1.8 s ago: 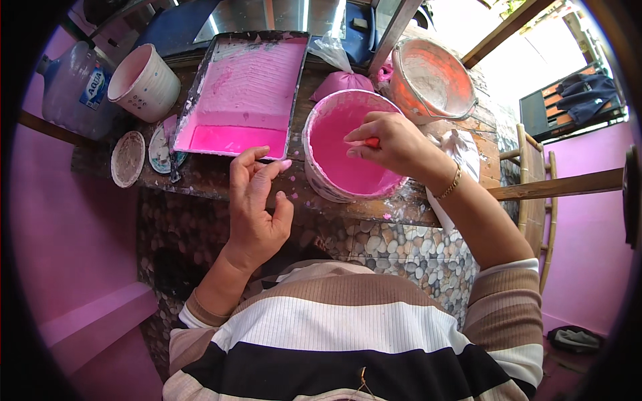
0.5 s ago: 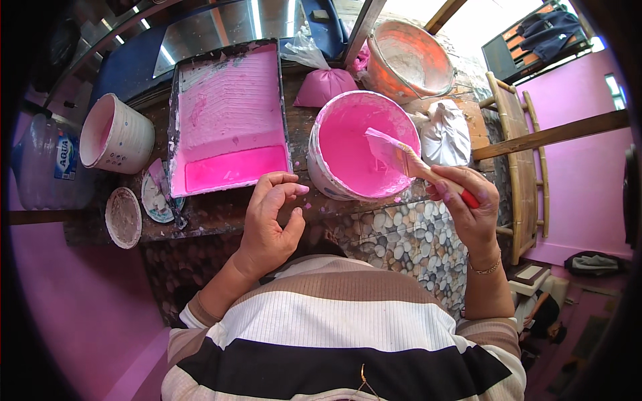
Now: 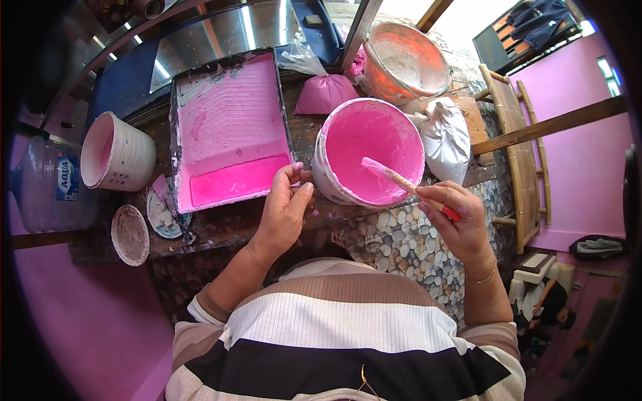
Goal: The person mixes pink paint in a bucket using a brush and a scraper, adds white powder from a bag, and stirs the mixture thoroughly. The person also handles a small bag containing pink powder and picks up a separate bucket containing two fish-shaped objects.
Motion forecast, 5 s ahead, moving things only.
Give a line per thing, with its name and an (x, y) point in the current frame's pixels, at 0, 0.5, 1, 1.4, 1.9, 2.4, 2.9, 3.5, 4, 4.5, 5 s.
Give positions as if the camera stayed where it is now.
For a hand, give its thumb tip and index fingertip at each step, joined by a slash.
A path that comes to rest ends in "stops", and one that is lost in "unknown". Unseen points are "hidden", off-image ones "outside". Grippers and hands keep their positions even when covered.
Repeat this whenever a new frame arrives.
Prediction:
white bucket of pink paint: (370, 153) (370, 153) (373, 152) (373, 152) (372, 152) (377, 160) (455, 294) outside outside outside outside
paintbrush with red-tipped wooden handle: (406, 185) (409, 180) (409, 182) (408, 181) (404, 183) (405, 177) (409, 205) (358, 335) (354, 390) (375, 386) (410, 394)
left hand: (309, 186)/(304, 166) (304, 156)/(307, 145) (314, 87)/(319, 85) (333, 100)/(340, 101) (351, 108)/(337, 89) (438, 104)/(404, 96) (481, 233)/(381, 150) outside/(283, 370) outside outside outside
right hand: (427, 205)/(423, 187) (421, 200)/(423, 187) (419, 201)/(422, 187) (418, 201)/(421, 190) (413, 201)/(417, 190) (417, 191)/(416, 182) (429, 205)/(423, 194) (368, 336)/(361, 327) (363, 387)/(354, 381) (360, 392)/(363, 386) (405, 398)/(402, 394)

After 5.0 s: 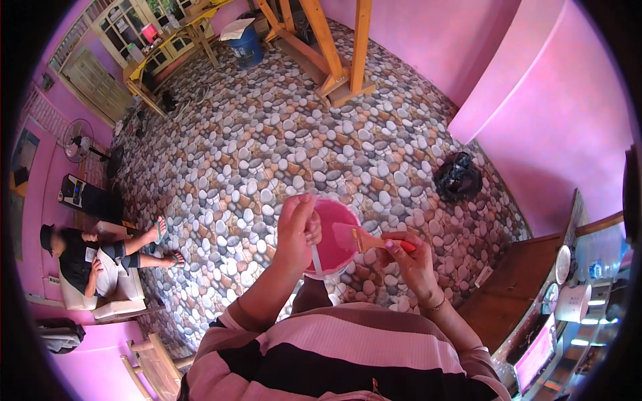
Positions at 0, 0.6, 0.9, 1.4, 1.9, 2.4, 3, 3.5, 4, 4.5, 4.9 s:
white bucket of pink paint: (327, 238) (246, 124) (233, 104) (197, 72) (160, 73) (142, 73) (116, 85) (107, 92) (101, 103) (102, 102) (101, 96)
paintbrush with red-tipped wooden handle: (369, 241) (295, 137) (275, 104) (224, 75) (180, 72) (154, 74) (127, 85) (112, 88) (103, 99) stops
left hand: (305, 194)/(311, 199) (229, 106)/(231, 115) (210, 88)/(214, 95) (168, 77)/(177, 76) (145, 77)/(150, 76) (122, 83)/(128, 80) (107, 90)/(110, 90) (104, 93)/(102, 95) (104, 100)/(104, 100) (102, 100)/(102, 101) (100, 96)/(99, 96)
right hand: (389, 242)/(384, 239) (329, 125)/(315, 133) (299, 88)/(289, 98) (241, 57)/(235, 67) (191, 57)/(188, 65) (159, 64)/(160, 69) (133, 74)/(132, 80) (114, 83)/(114, 87) (101, 99)/(102, 99) (101, 91)/(101, 91) (100, 71)/(101, 70)

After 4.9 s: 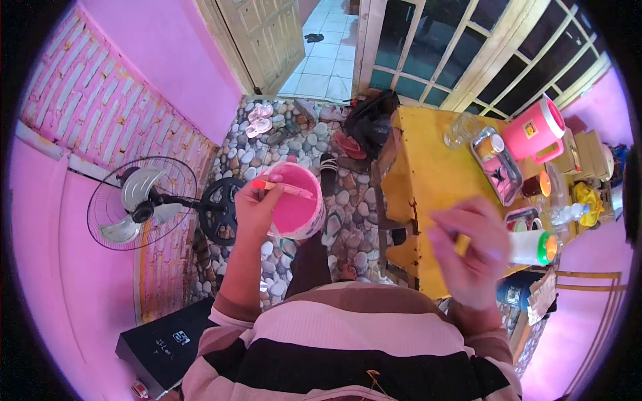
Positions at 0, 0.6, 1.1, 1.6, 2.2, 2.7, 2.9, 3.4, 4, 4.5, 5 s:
white bucket of pink paint: (291, 203) (245, 127) (256, 118) (276, 83) (264, 76) (260, 42) (258, 29) (257, 14) (273, 4) outside outside
paintbrush with red-tipped wooden handle: (283, 187) (245, 119) (245, 99) (264, 70) (250, 57) (252, 37) (251, 27) (249, 12) (262, 0) outside outside
left hand: (284, 185)/(281, 176) (245, 116)/(244, 110) (241, 95)/(238, 93) (257, 64)/(254, 61) (246, 52)/(242, 51) (251, 34)/(251, 31) (251, 27)/(252, 24) (246, 11)/(248, 8) outside outside outside
right hand: (435, 237)/(440, 221) (396, 135)/(388, 117) (361, 86)/(362, 79) (418, 22)/(420, 20) (411, 62)/(410, 50) (368, 16)/(374, 10) outside outside outside outside outside

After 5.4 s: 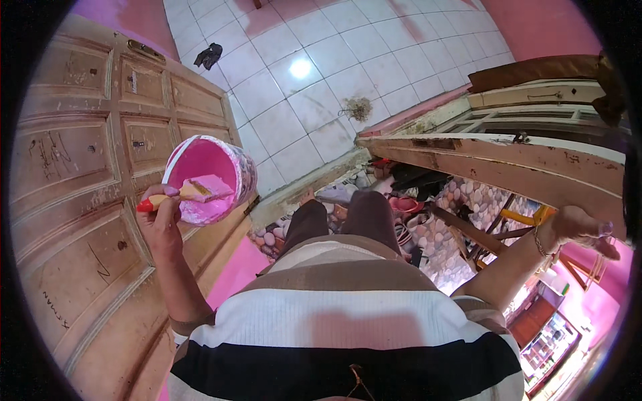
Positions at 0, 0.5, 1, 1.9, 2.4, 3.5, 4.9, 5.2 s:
white bucket of pink paint: (209, 180) (214, 177) (217, 170) (220, 157) (224, 146) (264, 135) (292, 122) (294, 109)
paintbrush with red-tipped wooden handle: (185, 195) (191, 189) (192, 184) (198, 169) (211, 155) (256, 142) (287, 121) (285, 98)
left hand: (172, 198)/(169, 191) (176, 190)/(174, 184) (174, 184)/(173, 177) (184, 168)/(181, 160) (199, 155)/(198, 148) (241, 142)/(242, 135) (277, 121)/(276, 115) (277, 95)/(278, 89)

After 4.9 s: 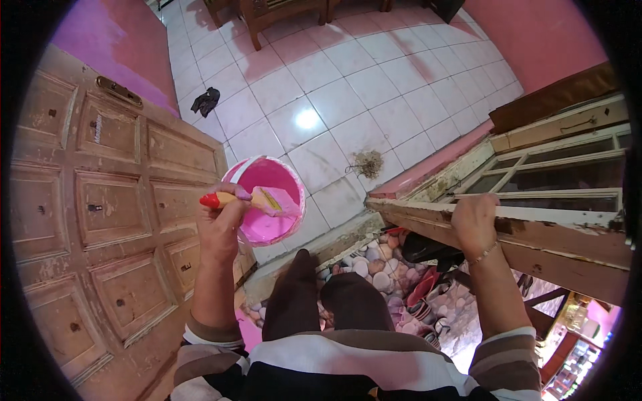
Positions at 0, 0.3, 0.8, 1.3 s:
white bucket of pink paint: (264, 202) (274, 177) (266, 167) (259, 177)
paintbrush with red-tipped wooden handle: (256, 200) (261, 161) (254, 134) (244, 130)
left hand: (241, 201)/(240, 192) (250, 158)/(251, 150) (246, 124)/(242, 125) (233, 116)/(228, 121)
right hand: (464, 214)/(467, 212) (467, 214)/(471, 213) (474, 210)/(483, 197) (465, 215)/(478, 201)

